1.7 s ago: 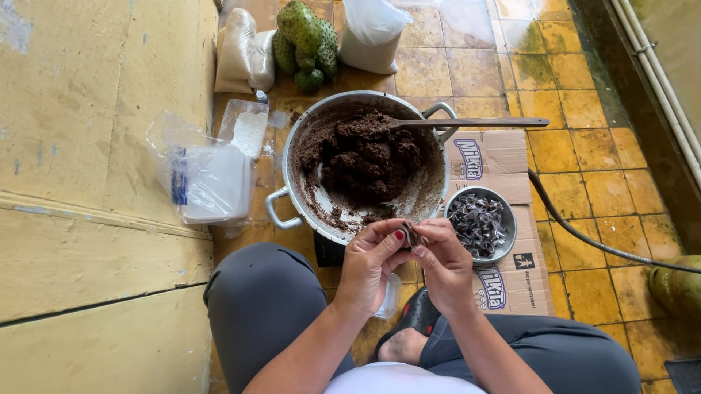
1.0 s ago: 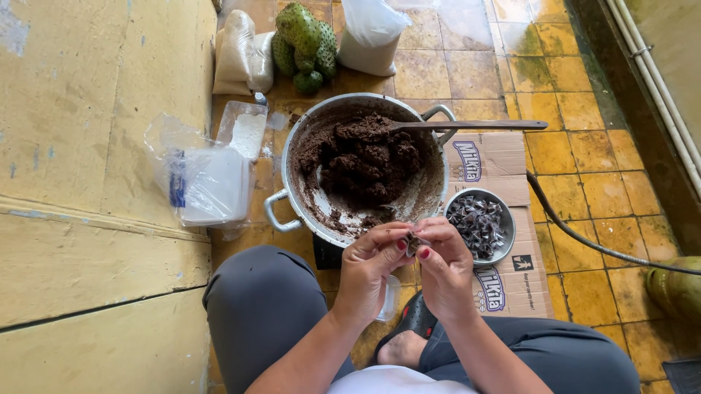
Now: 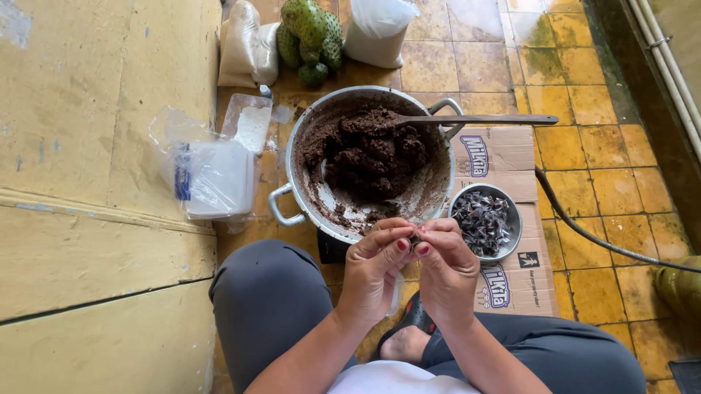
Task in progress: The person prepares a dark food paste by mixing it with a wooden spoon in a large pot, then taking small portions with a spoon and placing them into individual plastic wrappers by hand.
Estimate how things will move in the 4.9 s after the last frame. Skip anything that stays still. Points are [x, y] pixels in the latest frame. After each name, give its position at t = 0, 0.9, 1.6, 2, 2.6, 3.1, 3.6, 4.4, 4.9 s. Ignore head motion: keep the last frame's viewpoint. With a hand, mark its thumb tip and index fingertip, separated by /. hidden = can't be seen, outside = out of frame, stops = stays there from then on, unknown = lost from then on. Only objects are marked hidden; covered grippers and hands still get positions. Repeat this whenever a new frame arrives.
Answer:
plastic-wrapped paste piece: [413, 241] [414, 239] [415, 239] [415, 241] [412, 237] [413, 235] [413, 234] [418, 237] [446, 225]
left hand: [405, 246]/[408, 231] [408, 247]/[408, 241] [405, 243]/[405, 239] [410, 248]/[410, 238] [406, 245]/[406, 240] [407, 246]/[405, 240] [408, 243]/[406, 239] [412, 241]/[410, 230] [408, 238]/[399, 211]
right hand: [423, 249]/[424, 239] [421, 246]/[419, 244] [429, 238]/[428, 237] [424, 245]/[423, 239] [422, 245]/[419, 241] [426, 243]/[418, 232] [430, 239]/[412, 221] [429, 236]/[423, 233] [464, 223]/[456, 216]

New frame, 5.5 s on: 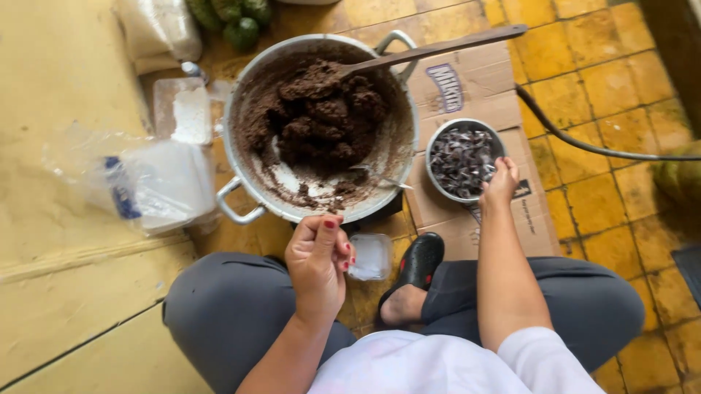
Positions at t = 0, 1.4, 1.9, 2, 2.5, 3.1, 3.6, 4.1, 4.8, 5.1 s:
left hand: [329, 219]/[339, 221] [261, 239]/[284, 234] [286, 227]/[305, 225] [290, 227]/[309, 227] [296, 229]/[313, 231] [358, 243]/[344, 218] [352, 229]/[353, 244] [342, 227]/[350, 234] [260, 243]/[235, 225] [178, 228]/[167, 224]
right hand: [498, 157]/[506, 157] [373, 248]/[367, 241] [375, 245]/[374, 240] [376, 244]/[377, 238] [372, 239]/[372, 235] [372, 230]/[371, 236] [363, 236]/[362, 244] [367, 232]/[377, 250] [374, 247]/[383, 241] [403, 201]/[410, 194]

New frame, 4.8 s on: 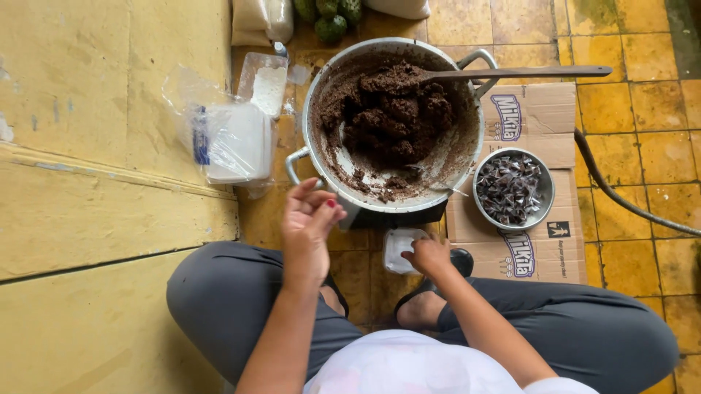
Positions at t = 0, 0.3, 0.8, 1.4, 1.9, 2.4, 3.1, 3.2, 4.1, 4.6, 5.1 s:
small clear plastic wrapper: hidden hidden hidden hidden hidden hidden [305, 159] [309, 156] [371, 151] [361, 155] [364, 160]
small metal spoon: [446, 187] [446, 187] [412, 166] [354, 142] [360, 148] [368, 149] [373, 159] [370, 162] [388, 150] [384, 163] [387, 167]
small lump of dark paste: hidden hidden hidden hidden hidden hidden hidden hidden [374, 149] [369, 158] [367, 165]
left hand: [331, 204]/[313, 184] [277, 168]/[273, 162] [282, 163]/[287, 154] [276, 158]/[283, 152] [277, 158]/[286, 153] [281, 156]/[288, 150] [288, 158]/[299, 142] [292, 158]/[300, 137] [367, 164]/[354, 138] [362, 170]/[348, 143] [362, 175]/[351, 149]
right hand: [404, 253]/[414, 250] [450, 211]/[458, 206] [434, 176]/[434, 173] [382, 163]/[374, 155] [390, 167]/[381, 158] [390, 171]/[383, 161] [396, 178]/[388, 171] [397, 182]/[387, 176] [420, 188]/[408, 166] [410, 200]/[404, 178] [410, 200]/[405, 182]

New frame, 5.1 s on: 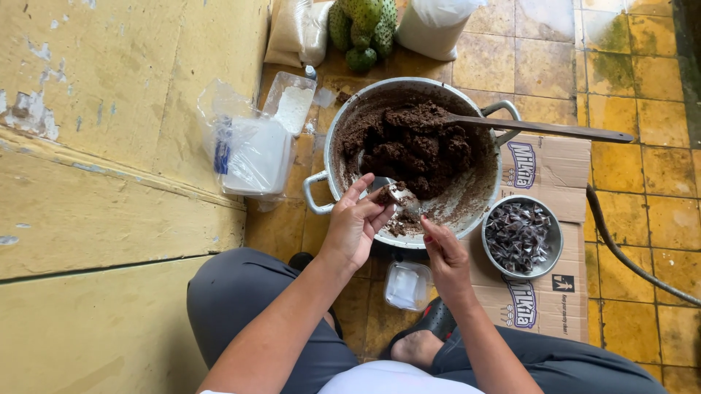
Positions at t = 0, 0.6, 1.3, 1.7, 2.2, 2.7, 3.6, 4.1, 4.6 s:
small clear plastic wrapper: [383, 192] [386, 201] [384, 196] [380, 193] [383, 192] [400, 217] [414, 248] stops
small metal spoon: [409, 204] [422, 198] [441, 202] [455, 231] stops
small lump of dark paste: [386, 196] [385, 202] [384, 196] [380, 193] [385, 195] [399, 219] [414, 245] [415, 248] [412, 250]
left hand: [380, 206]/[372, 178] [378, 212]/[370, 184] [373, 210]/[361, 178] [371, 207]/[357, 173] [375, 207]/[364, 173] [382, 209]/[389, 203] [404, 235]/[407, 233] [403, 236]/[407, 236] [399, 240]/[402, 238]
right hand: [425, 237]/[422, 218] [446, 233]/[442, 214] [456, 230]/[454, 219] [390, 273]/[391, 271] [393, 251]/[401, 256] [405, 273]/[397, 270] [426, 257]/[421, 238] [425, 254]/[415, 231] [427, 261]/[415, 238]

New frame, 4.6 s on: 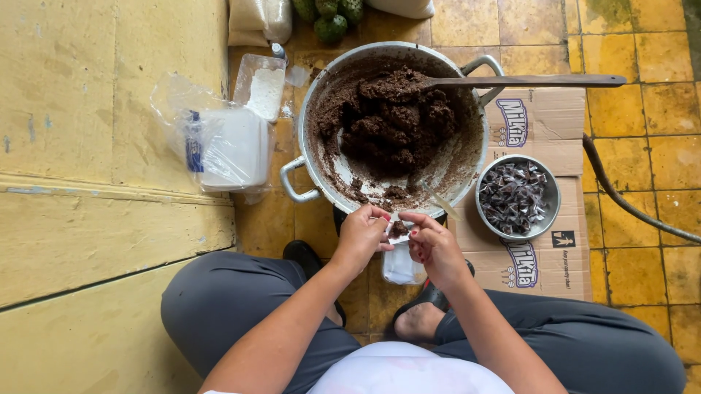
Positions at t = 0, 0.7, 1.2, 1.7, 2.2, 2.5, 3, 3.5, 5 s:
small clear plastic wrapper: [399, 230] [394, 226] [406, 220] [412, 220] [402, 213] [401, 214] [402, 221] [410, 235] [409, 250]
small lump of dark paste: [399, 229] [395, 227] [408, 220] [405, 217] [396, 206] [396, 207] [398, 223] [406, 238] [405, 249]
left hand: [385, 219]/[388, 217] [385, 219]/[389, 216] [391, 227]/[400, 203] [410, 229]/[413, 207] [400, 216]/[401, 195] [397, 216]/[399, 195] [387, 216]/[398, 210] [401, 235]/[413, 210] [401, 258]/[406, 231]
right hand: [414, 238]/[401, 216] [409, 234]/[396, 212] [420, 232]/[409, 210] [429, 237]/[430, 212] [415, 222]/[417, 217] [414, 214]/[415, 209] [415, 209]/[412, 206] [420, 208]/[406, 200] [410, 247]/[390, 203]

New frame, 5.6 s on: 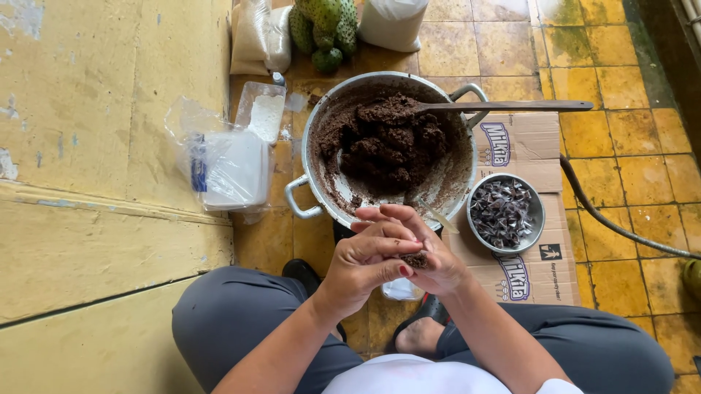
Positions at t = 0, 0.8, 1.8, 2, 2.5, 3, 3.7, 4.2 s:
small clear plastic wrapper: [414, 259] [412, 233] [397, 207] [396, 205] [374, 190] [346, 171] [354, 180] [353, 179]
small metal spoon: [440, 219] hidden hidden hidden hidden [422, 198] [395, 194] [395, 191]
small lump of dark paste: [413, 259] [406, 233] hidden hidden hidden hidden hidden hidden
left hand: [409, 266]/[414, 241] [404, 244]/[407, 218] [389, 216]/[385, 215] [391, 216]/[384, 210] [363, 204]/[366, 200] [328, 183]/[333, 175] [334, 186]/[337, 174] [334, 190]/[342, 180]
right hand: [439, 266]/[384, 204] [429, 244]/[432, 214] [409, 208]/[412, 198] [414, 200]/[420, 192] [417, 201]/[418, 194] [441, 210]/[434, 202] [413, 204]/[407, 198] [414, 202]/[408, 198]

